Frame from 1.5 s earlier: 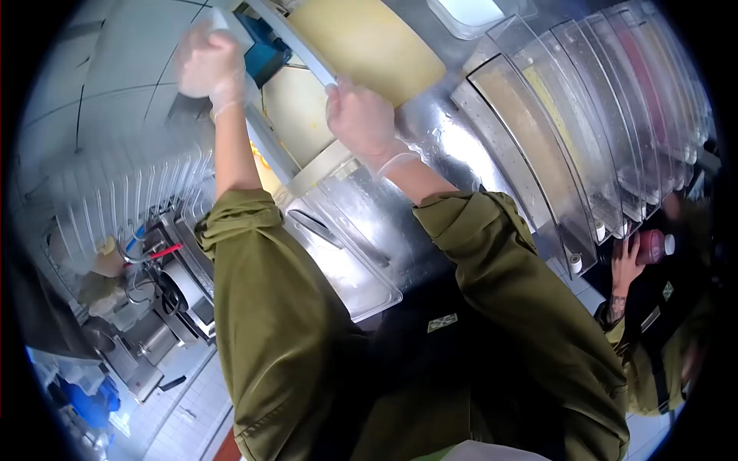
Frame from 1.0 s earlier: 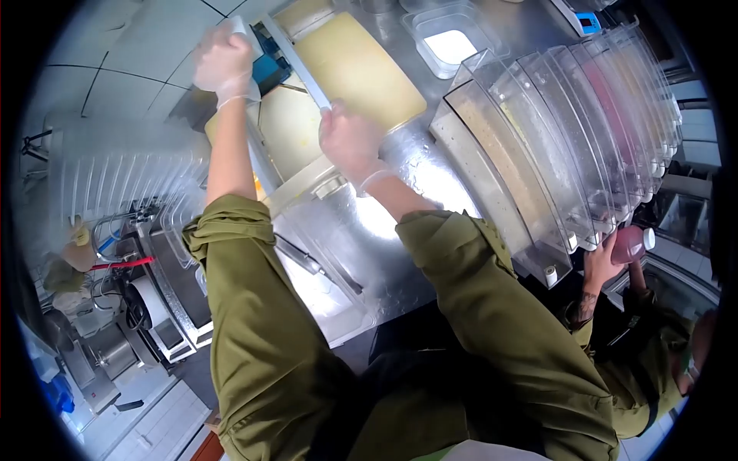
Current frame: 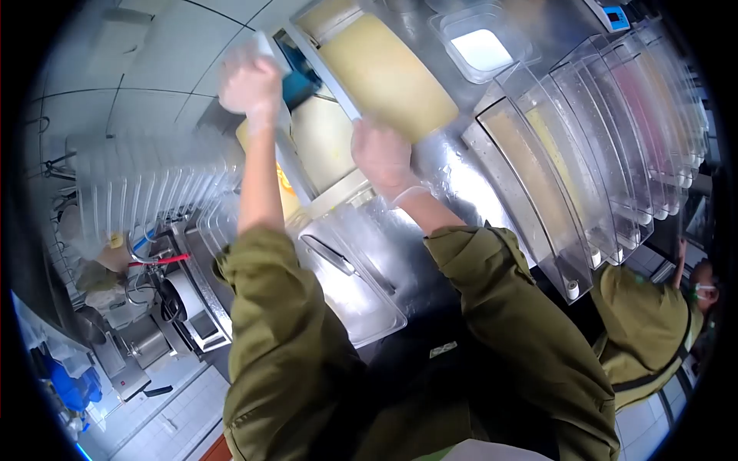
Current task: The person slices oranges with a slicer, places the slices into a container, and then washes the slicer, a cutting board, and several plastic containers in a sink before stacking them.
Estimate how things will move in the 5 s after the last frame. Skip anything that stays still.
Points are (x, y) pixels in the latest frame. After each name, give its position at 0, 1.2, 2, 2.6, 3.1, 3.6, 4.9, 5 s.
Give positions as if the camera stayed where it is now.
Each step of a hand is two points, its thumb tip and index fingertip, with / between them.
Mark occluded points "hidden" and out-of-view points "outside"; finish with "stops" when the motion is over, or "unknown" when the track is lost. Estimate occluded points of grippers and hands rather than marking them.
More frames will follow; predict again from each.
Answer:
teal and white slicer pusher: (286, 71) (316, 129) (312, 135) (290, 75) (293, 77) (315, 112) (280, 57) (281, 60)
left hand: (256, 65)/(255, 51) (305, 128)/(289, 112) (304, 132)/(293, 115) (259, 59)/(255, 53) (260, 55)/(258, 56) (298, 102)/(286, 90) (255, 34)/(252, 34) (252, 44)/(248, 44)

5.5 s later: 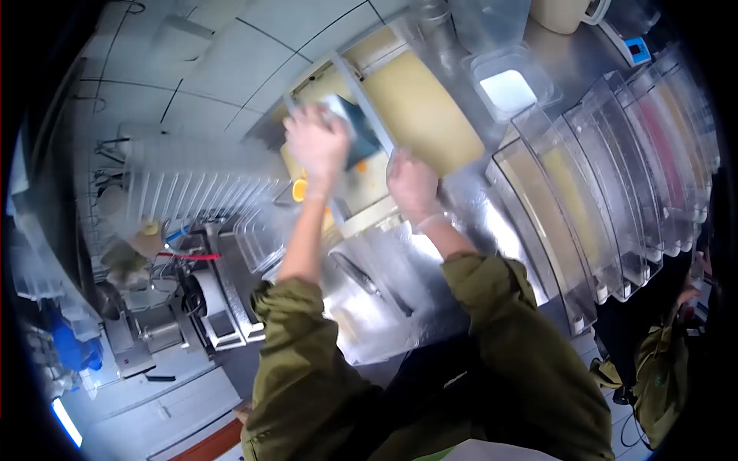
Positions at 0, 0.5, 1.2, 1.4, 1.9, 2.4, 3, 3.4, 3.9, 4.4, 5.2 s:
cream slicer frame: (346, 148) (345, 145) (349, 137) (348, 147) (348, 144) (336, 148) (336, 148) (336, 148) (376, 122) (395, 105) (407, 118)
teal and white slicer pusher: (346, 129) (331, 104) (324, 87) (331, 113) (323, 92) (309, 99) (305, 145) (305, 145) (366, 109) (395, 86) (396, 89)
orange end piece: (361, 167) (349, 137) (340, 126) (363, 149) (380, 188) (382, 190) (362, 172) (345, 188) (328, 203) stops
bunch of orange slices: hidden hidden hidden hidden hidden hidden hidden hidden (312, 147) (312, 137) (367, 152)
left hand: (331, 121)/(323, 111) (314, 86)/(308, 84) (303, 67)/(299, 67) (319, 97)/(312, 95) (306, 70)/(302, 71) (302, 74)/(297, 72) (270, 215)/(274, 206) (303, 226)/(301, 217) (365, 179)/(343, 172) (312, 131)/(319, 129) (369, 144)/(371, 132)
right hand: (395, 157)/(402, 155) (397, 155)/(400, 161) (395, 155)/(400, 159) (396, 155)/(401, 160) (395, 154)/(401, 160) (378, 190)/(378, 177) (335, 193)/(337, 181) (330, 190)/(318, 175) (435, 152)/(444, 143) (446, 137)/(462, 123) (445, 137)/(459, 128)

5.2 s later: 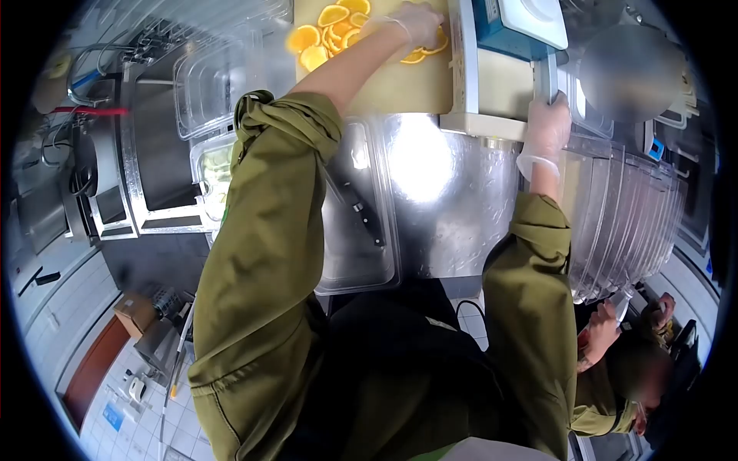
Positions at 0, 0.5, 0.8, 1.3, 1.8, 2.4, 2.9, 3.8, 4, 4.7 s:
cream slicer frame: (505, 48) (500, 28) stops
bunch of orange slices: (423, 41) (402, 34) (338, 24) (229, 103) (202, 105) (202, 105) (202, 105) (202, 105) (202, 105) hidden
bunch of orange slices: (323, 32) (323, 32) (317, 34) (307, 37) (317, 29) (335, 2) (173, 80) (204, 94) (204, 94) hidden
bunch of orange slices: (365, 47) (365, 47) (365, 47) (365, 47) (365, 47) (365, 47) (365, 47) (337, 52) (337, 60) (197, 81)
left hand: (432, 36)/(437, 26) (390, 35)/(398, 14) (341, 37)/(329, 3) (223, 74)/(224, 69) (192, 74)/(205, 70) (196, 71)/(199, 66) (145, 90)/(157, 79) (165, 95)/(180, 86) (165, 96)/(178, 88) (145, 100)/(156, 88)
right hand: (542, 99)/(551, 99) (544, 96)/(566, 74) (454, 43)/(456, 8) (305, 70)/(311, 10) (312, 37)/(309, 22) (333, 7)/outside (183, 87)/(193, 71) (322, 68)/(325, 37) (323, 67)/(328, 51) (191, 91)/(188, 70)

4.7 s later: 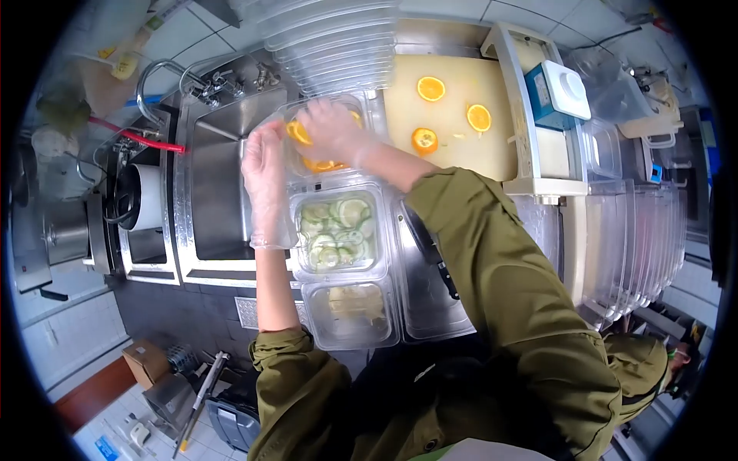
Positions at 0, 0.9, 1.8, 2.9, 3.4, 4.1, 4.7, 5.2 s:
orange end piece: (424, 141) (411, 129) (312, 148) (312, 148) hidden hidden hidden hidden
bunch of orange slices: (302, 131) (335, 137) (335, 137) (335, 137) hidden hidden hidden hidden
pair of orange slices: (454, 103) (454, 103) (416, 86) (394, 104) (321, 137) stops
left hand: (270, 130)/(278, 123) (272, 150)/(282, 143) (268, 171)/(278, 167) (284, 168)/(295, 164) (272, 186)/(281, 181) (267, 212)/(275, 203) (276, 220)/(284, 214) (289, 153)/(272, 150)
right hand: (301, 138)/(300, 118) (407, 134)/(411, 127) (411, 87)/(417, 83) (396, 86)/(395, 92) (463, 109)/(469, 105) (354, 117)/(357, 118) (470, 135)/(476, 120) (362, 140)/(375, 136)

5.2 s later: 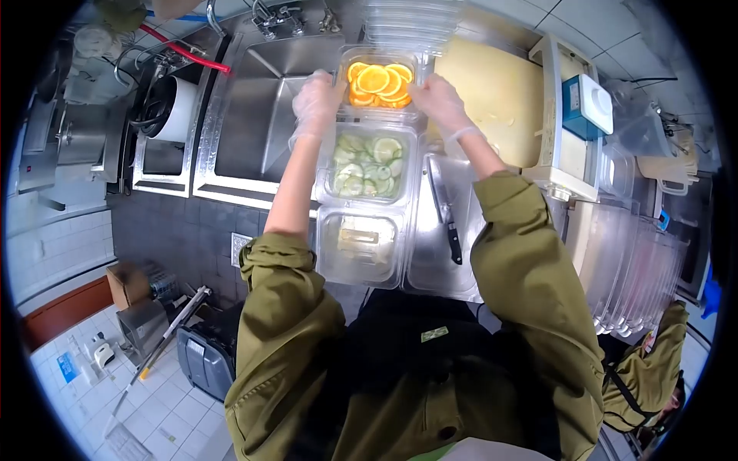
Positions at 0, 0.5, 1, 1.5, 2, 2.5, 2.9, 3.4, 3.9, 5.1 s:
pair of orange slices: (374, 80) (361, 64) (361, 153) (360, 155) (431, 171) (463, 170) (495, 193) (553, 245) (571, 252) hidden
clear square container: (378, 84) (370, 73) (365, 160) (365, 159) (432, 171) (460, 171) (492, 194) (551, 245) (563, 247) (563, 247)
clear container of lime slices: (368, 165) (368, 165) hidden hidden hidden hidden (463, 209) (522, 250) (535, 234) (535, 234)
long clear plastic container: (446, 228) (446, 228) (446, 228) (477, 233) (514, 278) (521, 297) (527, 311) (528, 333) (520, 342) (483, 307)
black-handled knife: (445, 213) (445, 213) (445, 213) (467, 227) (510, 277) (520, 296) (526, 313) (526, 339) (520, 352) (490, 345)
left hand: (344, 84)/(327, 79) (316, 74)/(308, 82) (319, 150)/(316, 156) (330, 194)/(338, 179) (398, 197)/(399, 184) (424, 187)/(424, 174) (457, 199)/(458, 188) (525, 251)/(520, 242) (537, 265)/(535, 248) (467, 292)/(467, 279)
right hand: (413, 89)/(424, 91) (412, 73)/(418, 82) (472, 189)/(481, 188) (500, 257)/(499, 241) (529, 307)/(532, 294) (536, 329)/(537, 317) (540, 345)/(544, 332) (536, 369)/(540, 358) (527, 383)/(532, 371) (510, 369)/(516, 355)

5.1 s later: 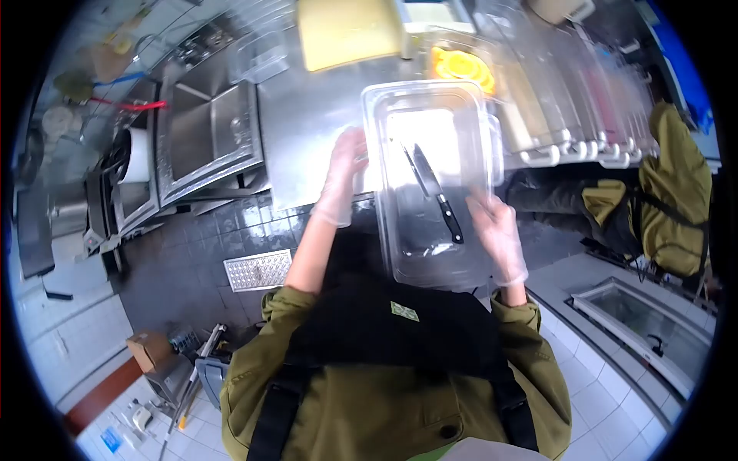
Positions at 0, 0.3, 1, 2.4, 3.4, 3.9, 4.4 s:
long clear plastic container: (431, 182) (342, 152) (394, 94) (394, 94) (394, 94) (375, 119) (357, 144)
black-handled knife: (436, 192) (320, 158) (297, 137) (161, 88) (101, 69) (95, 44) (120, 14)
chrome faucet handle: hidden (172, 59) (156, 58) (196, 48) stops
left hand: (360, 134)/(368, 135) (289, 170)/(285, 178) (188, 55)/(192, 55) (142, 149)/(147, 145) (117, 99)/(117, 93) (93, 43)/(96, 43) (121, 12)/(118, 11)
right hand: (472, 203)/(472, 188) (354, 151)/(358, 146) (291, 157)/(307, 160) (157, 76)/(165, 75) (98, 73)/(103, 65) (85, 69)/(85, 61) (247, 104)/(261, 100)

